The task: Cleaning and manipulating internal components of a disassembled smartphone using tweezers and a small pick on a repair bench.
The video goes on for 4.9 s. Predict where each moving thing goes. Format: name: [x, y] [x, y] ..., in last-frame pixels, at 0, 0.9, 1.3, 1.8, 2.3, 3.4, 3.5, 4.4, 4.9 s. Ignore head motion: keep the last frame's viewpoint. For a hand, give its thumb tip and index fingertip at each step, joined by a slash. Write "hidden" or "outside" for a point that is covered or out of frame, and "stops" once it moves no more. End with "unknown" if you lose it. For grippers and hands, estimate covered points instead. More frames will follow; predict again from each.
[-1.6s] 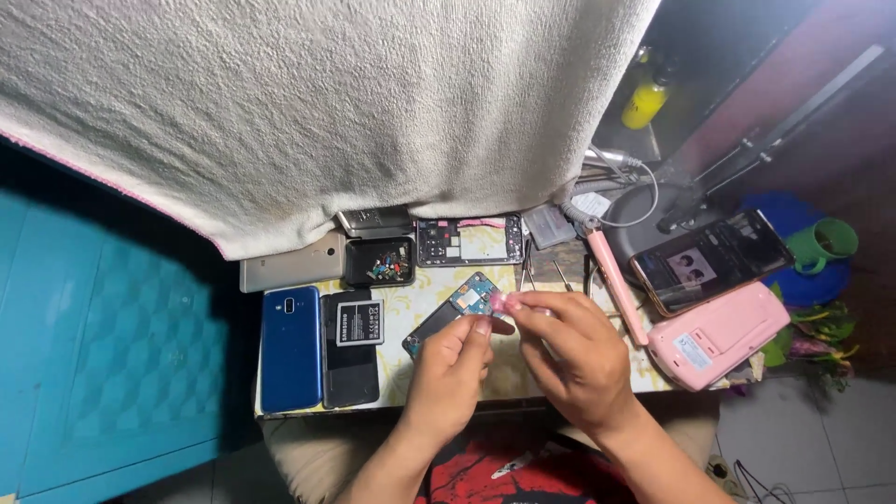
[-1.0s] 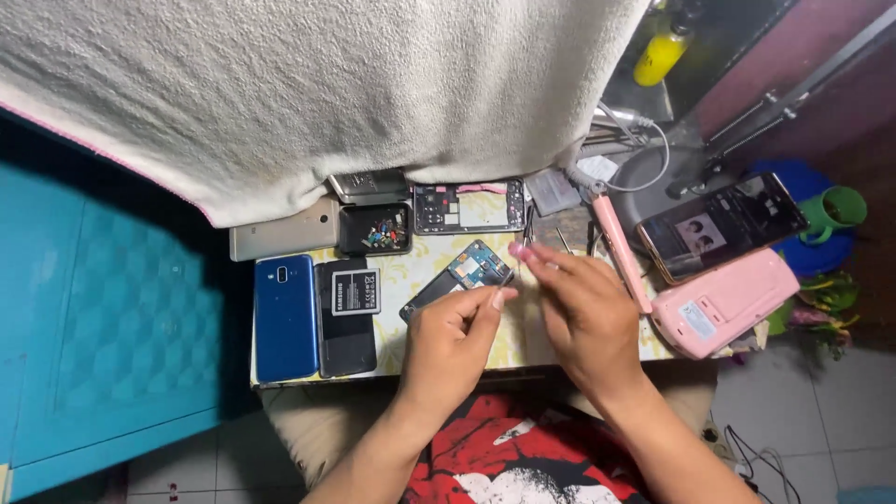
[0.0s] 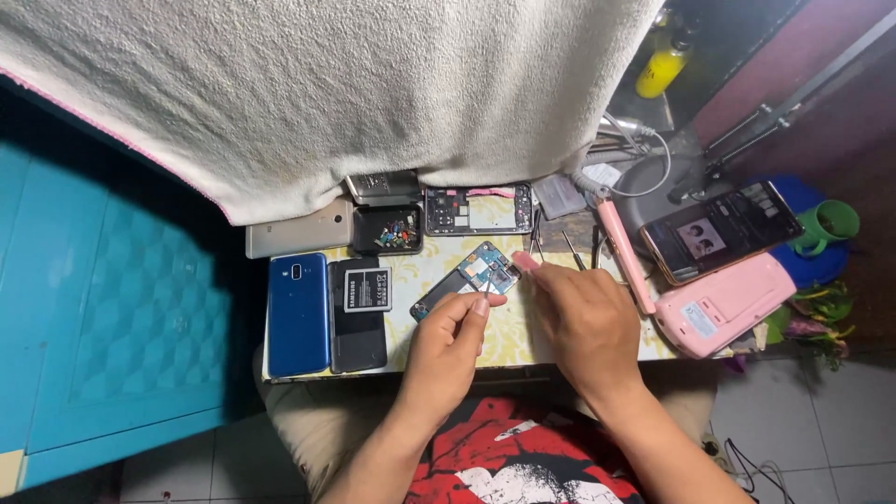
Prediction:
phone body with exposed blue circuit board: [465, 283] [477, 285] [476, 282] [477, 298] [437, 360] [460, 257] [461, 256] [462, 270] [462, 270]
small pink brush: [526, 263] [527, 265] [525, 258] hidden hidden [557, 234] stops
hollow phone midframe: [477, 210] [477, 210] [477, 210] [477, 210] [476, 210] [546, 307] [544, 308] [494, 321] [484, 326]
left hand: [481, 304]/[504, 299] [495, 314]/[455, 261] [477, 317]/[450, 263] [480, 319]/[465, 265] [444, 349]/[440, 315] [465, 274]/[437, 240] [437, 324]/[438, 239] [413, 284]/[469, 284] [395, 301]/[450, 302]
right hand: [534, 281]/[536, 272] [588, 278]/[596, 279] [548, 269]/[549, 259] [521, 238]/[526, 235] [516, 232]/[514, 226] [598, 346]/[595, 342] [594, 346]/[592, 341] [548, 355]/[554, 327] [621, 266]/[621, 260]

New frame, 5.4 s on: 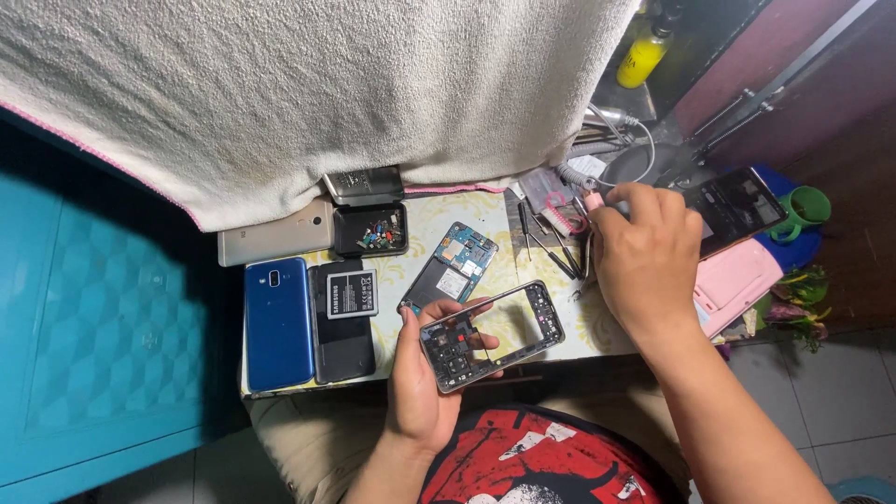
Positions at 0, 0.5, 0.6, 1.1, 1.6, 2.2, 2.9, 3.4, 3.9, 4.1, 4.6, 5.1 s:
hollow phone midframe: [491, 336] [493, 338] [494, 338] [491, 339] [496, 334] [530, 304] [534, 298] [533, 293] [534, 295] [535, 295] [541, 307] [539, 307]
thin metal pick: hidden hidden hidden hidden [595, 286] [550, 334] [483, 302] [493, 296] [503, 295] [520, 284] [513, 267] [522, 268]
left hand: [406, 310]/[459, 310] [408, 312]/[461, 312] [408, 311]/[460, 312] [403, 312]/[459, 314] [422, 310]/[466, 305] [451, 279]/[504, 272] [456, 275]/[514, 267] [456, 275]/[510, 262] [457, 278]/[509, 260] [466, 274]/[517, 260] [466, 264]/[525, 277] [464, 266]/[520, 275]
right hand: [595, 206]/[600, 215] [590, 209]/[600, 222] [596, 215]/[599, 230] [595, 216]/[592, 226] [607, 259]/[624, 205] [579, 344]/[581, 345] [492, 315]/[495, 305] [500, 305]/[506, 303] [512, 308]/[514, 300] [540, 297]/[536, 280] [545, 260]/[532, 252] [557, 258]/[547, 259]

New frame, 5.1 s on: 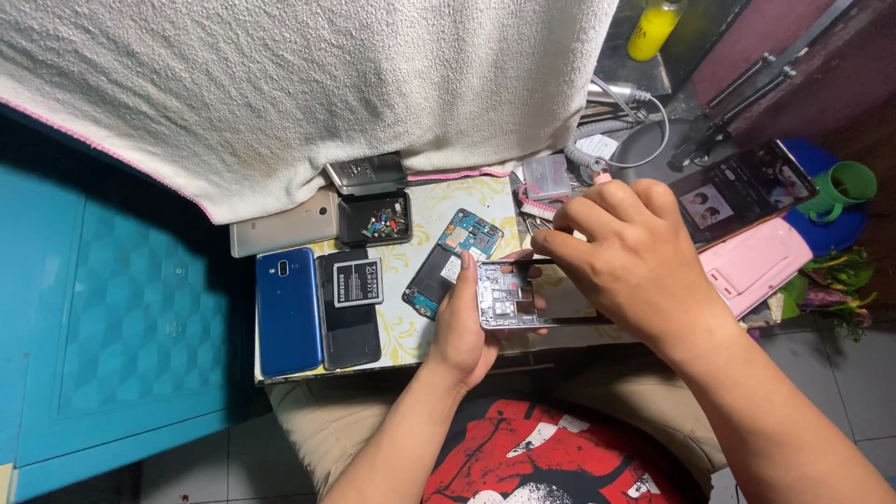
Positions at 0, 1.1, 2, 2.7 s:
hollow phone midframe: [543, 293] [546, 272] [525, 268] [518, 264]
thin metal pick: [521, 252] [516, 276] [538, 248] [509, 265]
left hand: [465, 252]/[524, 261] [471, 261]/[516, 242] [453, 274]/[495, 243] [451, 280]/[486, 240]
right hand: [557, 241]/[547, 242] [533, 282]/[536, 279] [555, 258]/[556, 254] [522, 276]/[524, 267]

